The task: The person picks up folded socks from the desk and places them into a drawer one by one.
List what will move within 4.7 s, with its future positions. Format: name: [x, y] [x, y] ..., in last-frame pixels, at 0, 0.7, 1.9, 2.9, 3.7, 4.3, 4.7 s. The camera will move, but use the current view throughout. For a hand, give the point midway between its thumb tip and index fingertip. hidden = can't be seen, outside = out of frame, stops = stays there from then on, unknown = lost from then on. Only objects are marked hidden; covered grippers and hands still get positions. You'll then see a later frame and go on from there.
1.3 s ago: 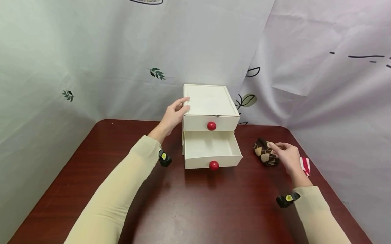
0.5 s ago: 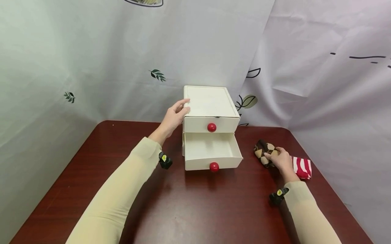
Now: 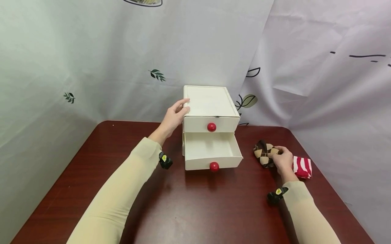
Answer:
brown argyle folded socks: [265, 154] [259, 139] [206, 144] [211, 145] stops
white drawer with red knob: [213, 163] [213, 163] [213, 163] [213, 163] [214, 163] [212, 161] [210, 150]
right hand: [272, 151] [267, 133] [212, 137] [224, 135] [213, 172] [206, 169] [204, 156]

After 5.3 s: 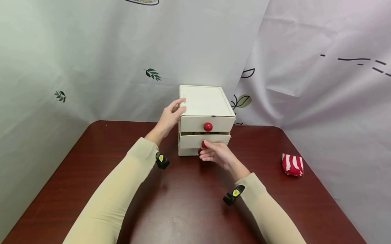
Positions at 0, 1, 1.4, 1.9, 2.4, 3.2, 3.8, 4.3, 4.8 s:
white drawer with red knob: [199, 152] [199, 152] [202, 150] [203, 156] [206, 167] [206, 175] stops
right hand: [200, 146] [202, 153] [197, 153] [198, 158] [200, 171] [214, 182] [238, 175] [260, 166] [284, 156]

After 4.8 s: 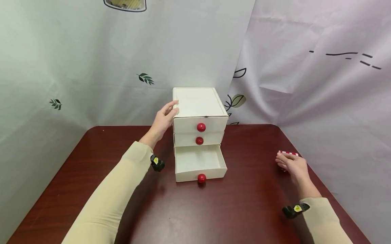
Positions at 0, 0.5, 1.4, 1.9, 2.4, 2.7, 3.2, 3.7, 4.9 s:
red and white striped folded socks: [288, 157] [289, 162] [285, 161] [281, 156] [266, 150] [254, 150] [234, 156] [209, 160] [205, 155]
right hand: [279, 154] [295, 153] [288, 160] [284, 152] [269, 144] [256, 144] [233, 150] [210, 153] [208, 175]

